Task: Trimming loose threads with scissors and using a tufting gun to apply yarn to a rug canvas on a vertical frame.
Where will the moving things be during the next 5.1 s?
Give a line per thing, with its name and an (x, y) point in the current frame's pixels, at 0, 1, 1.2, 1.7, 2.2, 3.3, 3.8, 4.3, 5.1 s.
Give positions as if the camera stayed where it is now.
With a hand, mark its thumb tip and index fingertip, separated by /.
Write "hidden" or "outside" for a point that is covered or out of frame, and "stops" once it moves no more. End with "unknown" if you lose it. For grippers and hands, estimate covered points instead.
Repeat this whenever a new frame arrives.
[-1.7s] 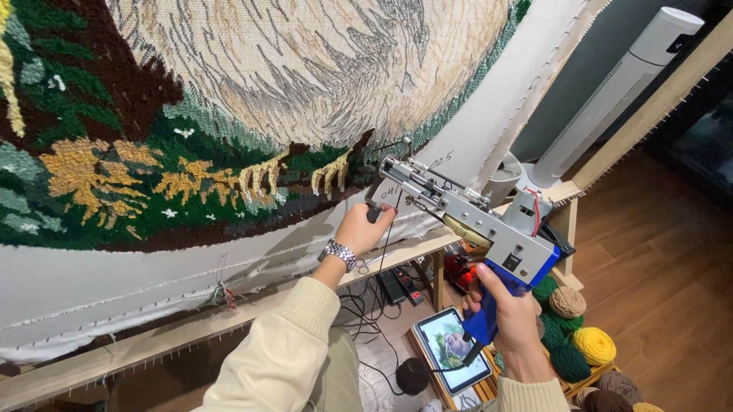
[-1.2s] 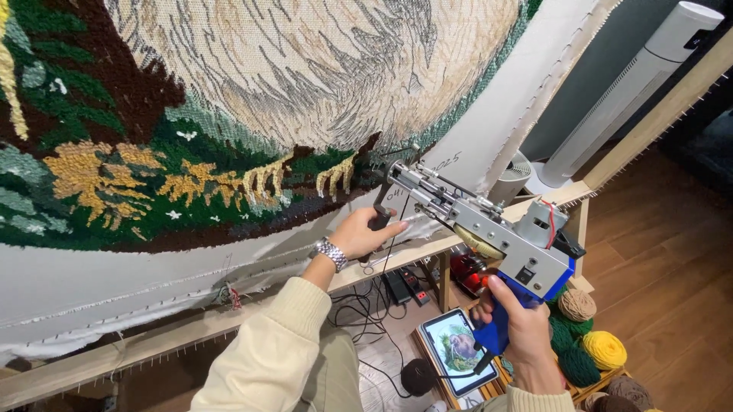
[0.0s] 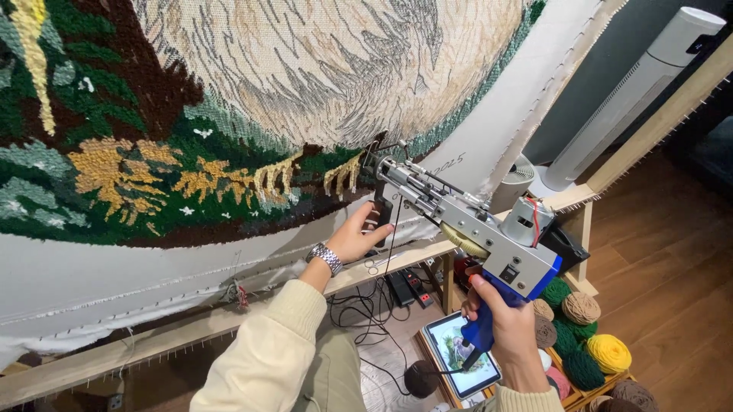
silver and blue tufting gun: (481, 232) (480, 230) (478, 230) (485, 233) (483, 231) (451, 225) stops
left hand: (391, 226)/(376, 203) (387, 221)/(386, 217) (386, 220)/(386, 216) (388, 225)/(388, 220) (386, 223)/(385, 219) (350, 205)/(342, 193) stops
right hand: (473, 278)/(481, 274) (471, 275)/(481, 271) (470, 275)/(479, 268) (477, 279)/(489, 273) (474, 276)/(483, 275) (434, 263)/(438, 268) (430, 262)/(424, 263) (457, 255)/(445, 274) (456, 252)/(429, 264)

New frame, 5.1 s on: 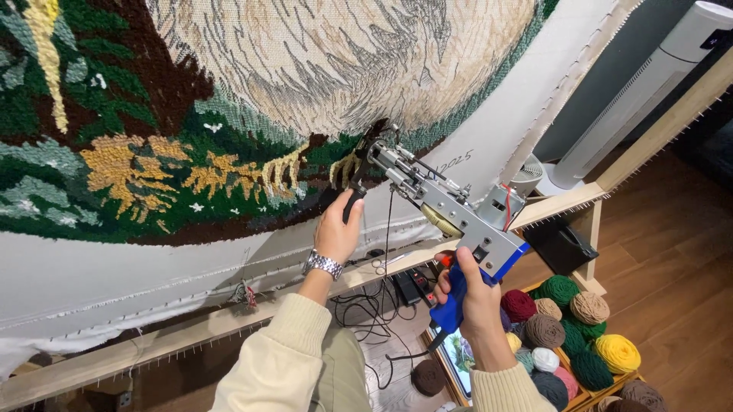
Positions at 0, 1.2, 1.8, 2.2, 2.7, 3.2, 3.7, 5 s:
silver and blue tufting gun: (462, 220) (465, 210) (471, 209) (490, 228) (498, 237) (505, 240) (516, 244) (505, 250)
left hand: (359, 200)/(351, 191) (362, 191)/(353, 179) (367, 190)/(357, 178) (364, 176)/(366, 179) (372, 151)/(375, 153) (369, 171)/(367, 168) (377, 133)/(371, 130) (419, 227)/(419, 208)
right hand: (467, 248)/(438, 261) (460, 242)/(460, 255) (459, 247)/(459, 255) (480, 277)/(488, 276) (490, 289)/(499, 285) (497, 292)/(505, 286) (509, 299)/(512, 297) (503, 305)/(508, 299)

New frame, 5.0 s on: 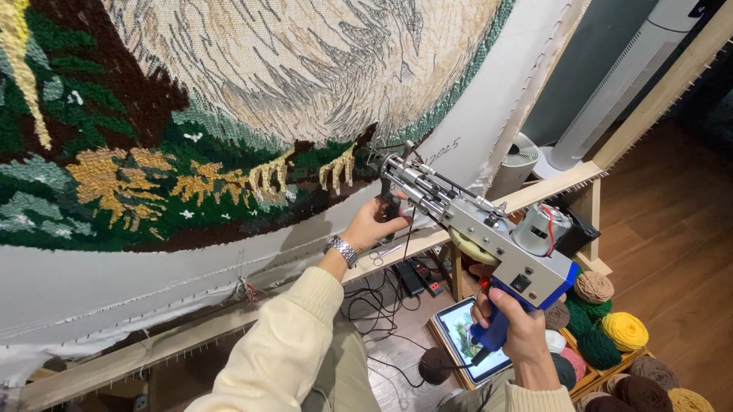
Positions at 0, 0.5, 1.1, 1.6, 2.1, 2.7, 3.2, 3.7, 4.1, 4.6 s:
silver and blue tufting gun: (491, 237) (486, 237) (493, 234) (480, 225) (470, 218) (422, 204) (450, 207) (451, 203) (455, 198) (468, 202)
left hand: (407, 219)/(407, 200) (414, 212)/(405, 207) (415, 226)/(411, 229) (405, 223)/(396, 226) (405, 217)/(395, 215) (384, 190)/(377, 185) (380, 192)/(378, 193) (381, 185)/(375, 190) (386, 178)/(378, 182) (402, 181)/(395, 165)
right hand: (491, 291)/(496, 285) (488, 291)/(491, 287) (494, 287)/(500, 274) (478, 277)/(484, 267) (466, 266)/(475, 264) (427, 250)/(433, 247) (439, 248)/(431, 252) (437, 245)/(432, 252) (441, 240)/(437, 249) (458, 247)/(461, 253)

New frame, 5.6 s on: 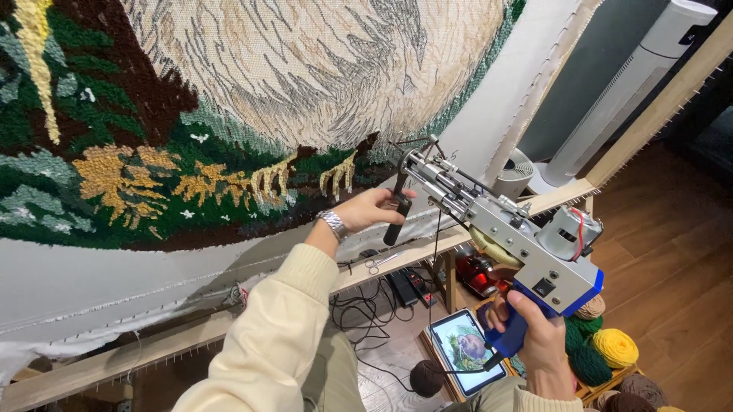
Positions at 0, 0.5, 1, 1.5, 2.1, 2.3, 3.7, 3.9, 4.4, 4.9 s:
silver and blue tufting gun: (512, 239) (511, 241) (512, 242) (506, 242) (491, 233) (487, 227) (448, 204) (451, 202) (460, 201) (481, 216)
left hand: (404, 221)/(416, 198) (374, 141)/(376, 146) (378, 159)/(367, 166) (388, 219)/(388, 201) (419, 224)/(415, 225) (416, 223)/(411, 224) (379, 193)/(364, 196) (389, 189)/(377, 192) (396, 191)/(388, 181) (417, 202)/(416, 203)
right hand: (510, 292)/(508, 281) (509, 294)/(510, 288) (509, 295)/(507, 286) (506, 298)/(508, 289) (490, 286)/(495, 279) (485, 279)/(493, 270) (430, 251)/(424, 250) (435, 247)/(429, 247) (445, 247)/(436, 242) (472, 267)/(478, 267)

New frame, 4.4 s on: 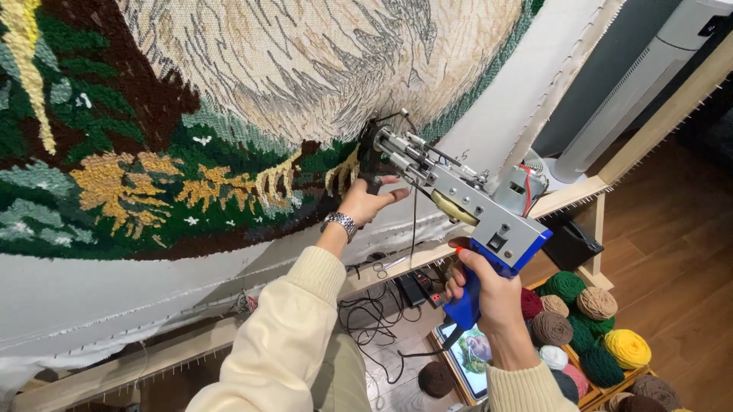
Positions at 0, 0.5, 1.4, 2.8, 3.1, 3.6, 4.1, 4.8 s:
silver and blue tufting gun: (474, 205) (497, 221) (521, 236) (461, 215) (463, 216) (462, 208) (473, 201) (483, 211)
left hand: (406, 195)/(397, 184) (428, 206)/(427, 207) (431, 228)/(428, 226) (404, 204)/(400, 200) (397, 201)/(393, 198) (388, 194)/(373, 199) (396, 188)/(379, 196) (413, 193)/(408, 175)
right hand: (460, 254)/(450, 249) (489, 276)/(496, 275) (521, 295)/(528, 287) (450, 261)/(449, 266) (449, 256)/(452, 269) (442, 257)/(438, 258) (455, 253)/(447, 252) (472, 261)/(479, 262)

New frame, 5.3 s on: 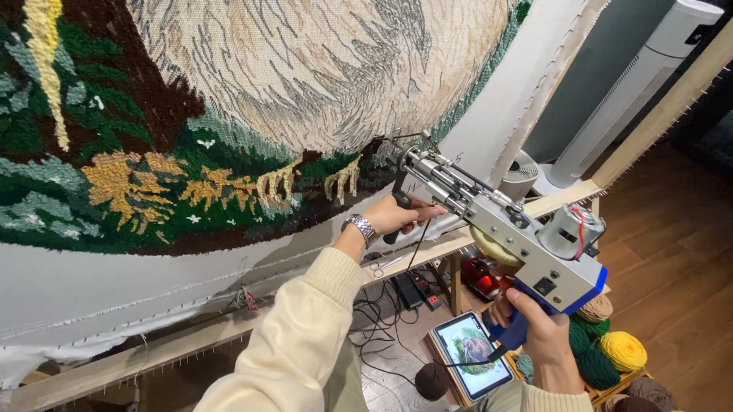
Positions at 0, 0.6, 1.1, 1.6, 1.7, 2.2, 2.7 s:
silver and blue tufting gun: (513, 238) (512, 248) (423, 274) (376, 332) (375, 341) (363, 352) (351, 357)
left hand: (437, 212)/(443, 213) (428, 226)/(432, 222) (350, 270)/(359, 265) (334, 331)/(326, 323) (334, 337)/(327, 332) (317, 354)/(315, 355) (290, 373)/(269, 362)
right hand: (509, 288)/(493, 272) (538, 303)/(509, 271) (442, 324)/(435, 285) (403, 371)/(399, 339) (402, 373)/(401, 340) (406, 393)/(399, 349) (401, 279)/(394, 267)

